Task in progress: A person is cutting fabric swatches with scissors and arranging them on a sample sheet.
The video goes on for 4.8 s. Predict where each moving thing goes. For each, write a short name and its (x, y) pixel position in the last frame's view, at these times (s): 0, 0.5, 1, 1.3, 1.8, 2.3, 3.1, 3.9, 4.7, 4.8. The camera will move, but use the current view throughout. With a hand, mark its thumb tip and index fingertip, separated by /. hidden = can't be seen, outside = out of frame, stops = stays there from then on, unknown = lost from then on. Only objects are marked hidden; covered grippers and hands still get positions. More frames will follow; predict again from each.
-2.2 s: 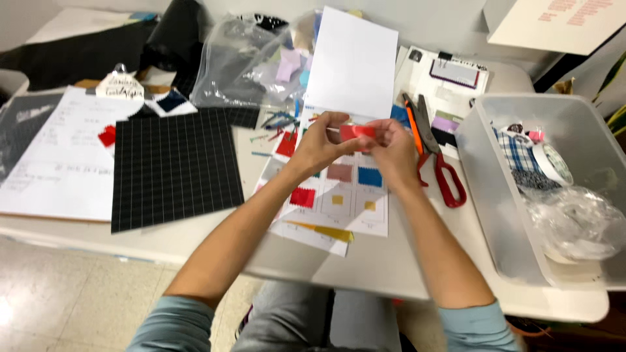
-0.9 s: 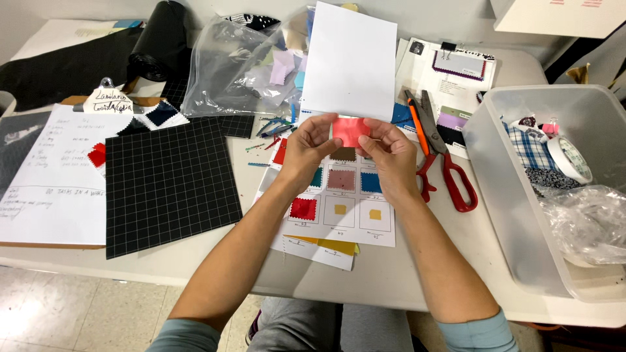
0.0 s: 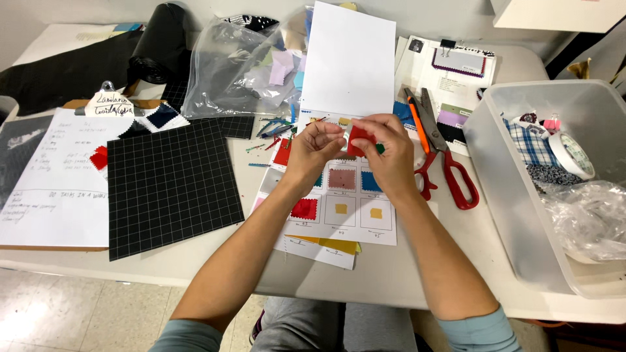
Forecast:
coral pink fabric swatch: (360, 141) (360, 150) (359, 152) (360, 143) (358, 140) (349, 138) (345, 134) (345, 136) stops
left hand: (345, 141)/(341, 130) (352, 148)/(347, 134) (352, 141)/(349, 134) (353, 144)/(343, 130) (349, 138)/(337, 128) (345, 133)/(337, 125) (339, 129)/(334, 122) (341, 134)/(337, 129) stops
right hand: (354, 137)/(355, 121) (359, 137)/(359, 131) (361, 135)/(362, 129) (354, 140)/(364, 124) (356, 137)/(364, 121) (371, 130)/(367, 121) (356, 146)/(364, 130) (356, 140)/(357, 133) stops

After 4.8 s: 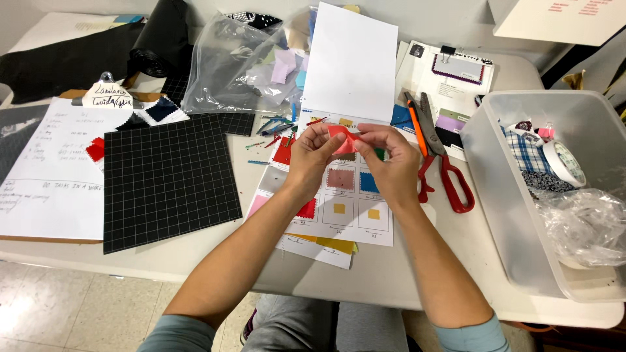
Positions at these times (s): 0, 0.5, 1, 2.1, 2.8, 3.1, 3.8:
coral pink fabric swatch: (343, 140) (352, 139) (349, 136) (350, 140) (354, 139) (353, 137) (361, 139)
left hand: (347, 133)/(338, 128) (345, 140)/(338, 140) (363, 148)/(351, 141) (350, 138)/(350, 141) (356, 145)/(354, 133) (358, 148)/(354, 134) (360, 149)/(354, 133)
right hand: (354, 141)/(359, 138) (363, 133)/(357, 128) (368, 143)/(358, 130) (369, 141)/(372, 122) (379, 125)/(364, 127) (357, 140)/(363, 138) (372, 130)/(375, 131)

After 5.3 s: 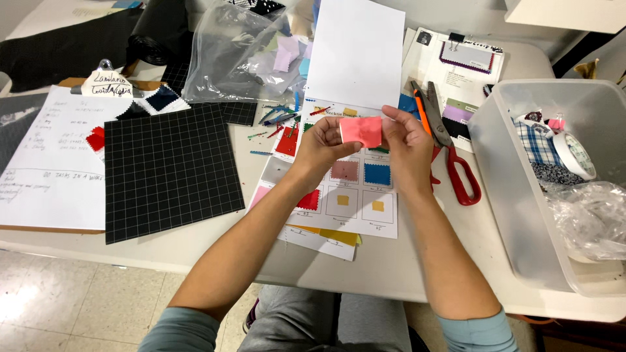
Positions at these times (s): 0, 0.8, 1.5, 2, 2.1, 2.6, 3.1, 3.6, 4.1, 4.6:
coral pink fabric swatch: (361, 131) (332, 124) (296, 100) (226, 79) (228, 79) (244, 96) (216, 95) (227, 93) (240, 89) (242, 84)
red-handled pinking shears: (445, 146) (440, 148) (454, 132) (291, 135) (292, 132) (291, 139) (297, 137) (303, 135) (312, 126) (305, 133)
left hand: (365, 147)/(354, 126) (336, 115)/(329, 118) (308, 100)/(301, 93) (224, 69)/(228, 70) (228, 71)/(231, 74) (243, 83)/(254, 86) (220, 78)/(228, 87) (223, 88)/(232, 91) (229, 79)/(243, 85) (241, 76)/(248, 79)
right hand: (385, 119)/(382, 110) (422, 177)/(459, 176) (438, 157)/(446, 172) (349, 135)/(309, 167) (346, 137)/(309, 165) (349, 147)/(314, 174) (342, 148)/(318, 168) (345, 145)/(323, 166) (356, 137)/(330, 160) (325, 161)/(327, 166)

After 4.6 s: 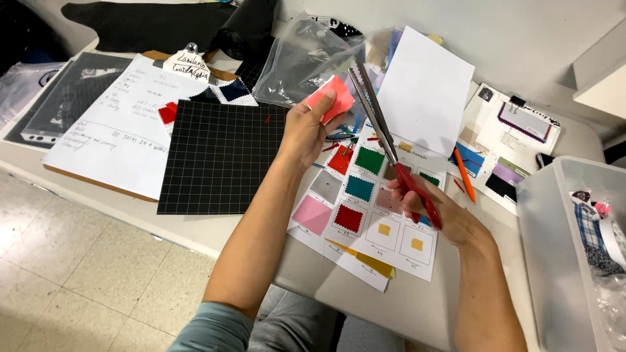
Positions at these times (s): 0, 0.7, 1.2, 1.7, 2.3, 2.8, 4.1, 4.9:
red-handled pinking shears: (394, 161) (382, 163) (383, 164) (384, 162) (387, 160) (382, 162) (367, 166) (364, 165)
left hand: (335, 92)/(335, 95) (340, 93)/(340, 96) (339, 94)/(339, 98) (338, 95)/(337, 98) (331, 91)/(329, 87) (323, 90)/(320, 90) (325, 93)/(325, 95) (323, 94)/(325, 98)
right hand: (405, 191)/(391, 194) (392, 197)/(386, 201) (387, 198)/(387, 198) (386, 198)/(390, 197) (389, 189)/(389, 189) (386, 187)/(380, 189) (368, 195)/(364, 195) (361, 198)/(365, 199)

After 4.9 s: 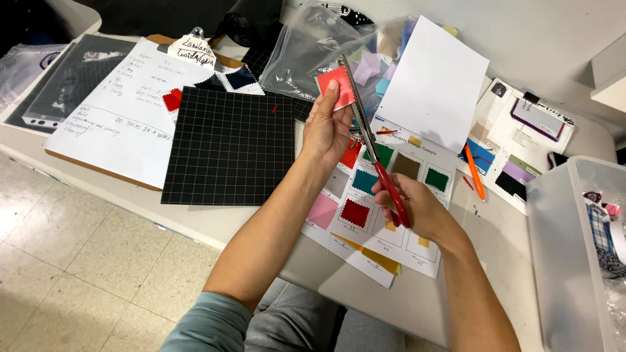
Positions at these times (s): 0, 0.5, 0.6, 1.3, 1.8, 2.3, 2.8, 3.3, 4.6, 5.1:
coral pink fabric swatch: (335, 87) (335, 87) (335, 87) (363, 100) (353, 89) (352, 88) (355, 89) (352, 88) stops
red-handled pinking shears: (375, 159) (376, 159) (378, 158) (423, 141) (399, 161) (394, 164) (394, 163) stops
left hand: (334, 85)/(335, 89) (334, 84)/(335, 86) (334, 84)/(336, 87) (364, 104)/(359, 97) (354, 92)/(346, 87) (352, 89)/(339, 87) (358, 89)/(345, 87) (353, 89)/(343, 87) stops
right hand: (371, 193)/(373, 194) (373, 191)/(375, 196) (374, 188)/(376, 194) (422, 165)/(407, 172) (401, 188)/(393, 195) (398, 199)/(390, 198) (401, 194)/(387, 197) (402, 198)/(392, 200) (398, 196)/(397, 199) (398, 198)/(399, 199)

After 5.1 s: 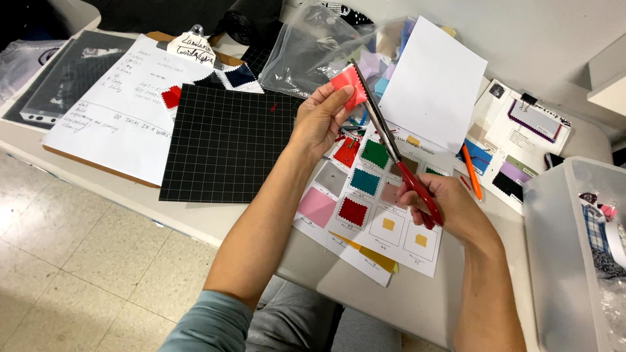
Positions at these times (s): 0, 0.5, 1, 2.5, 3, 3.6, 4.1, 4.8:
coral pink fabric swatch: (349, 86) (342, 93) (343, 88) (346, 93) (346, 93) (352, 96) (383, 122) (398, 137)
red-handled pinking shears: (398, 160) (413, 150) (405, 160) (393, 162) (393, 162) (457, 154) (509, 194) (502, 200)
left hand: (353, 87)/(341, 86) (348, 88)/(343, 85) (348, 88)/(343, 83) (348, 88)/(345, 94) (347, 87)/(343, 92) (323, 77)/(353, 92) (379, 117)/(383, 119) (392, 122)/(394, 131)
right hand: (397, 196)/(398, 198) (411, 182)/(407, 182) (406, 196)/(396, 191) (391, 196)/(391, 194) (394, 196)/(394, 197) (441, 188)/(450, 198) (495, 217)/(498, 233) (476, 226)/(506, 225)

